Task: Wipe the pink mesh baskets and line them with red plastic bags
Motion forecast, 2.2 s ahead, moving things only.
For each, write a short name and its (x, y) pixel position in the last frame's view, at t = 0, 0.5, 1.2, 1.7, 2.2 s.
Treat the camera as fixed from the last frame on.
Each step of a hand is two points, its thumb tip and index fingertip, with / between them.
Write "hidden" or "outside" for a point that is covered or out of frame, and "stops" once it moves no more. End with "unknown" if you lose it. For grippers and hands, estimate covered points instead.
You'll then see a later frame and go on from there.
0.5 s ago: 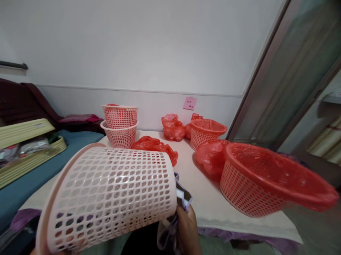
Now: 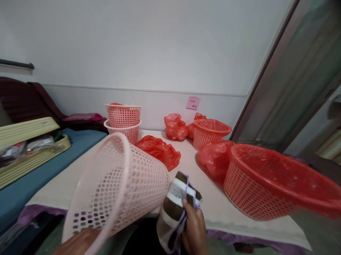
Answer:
pale pink mesh basket: hidden (141, 188) (164, 168) (182, 167) (173, 162)
brown and white striped cloth: (177, 209) (187, 211) (206, 199) (212, 207) (212, 197)
right hand: (182, 196)/(182, 189) (192, 196)/(190, 191) (215, 189)/(216, 192) (216, 201)/(218, 200) (189, 196)/(192, 197)

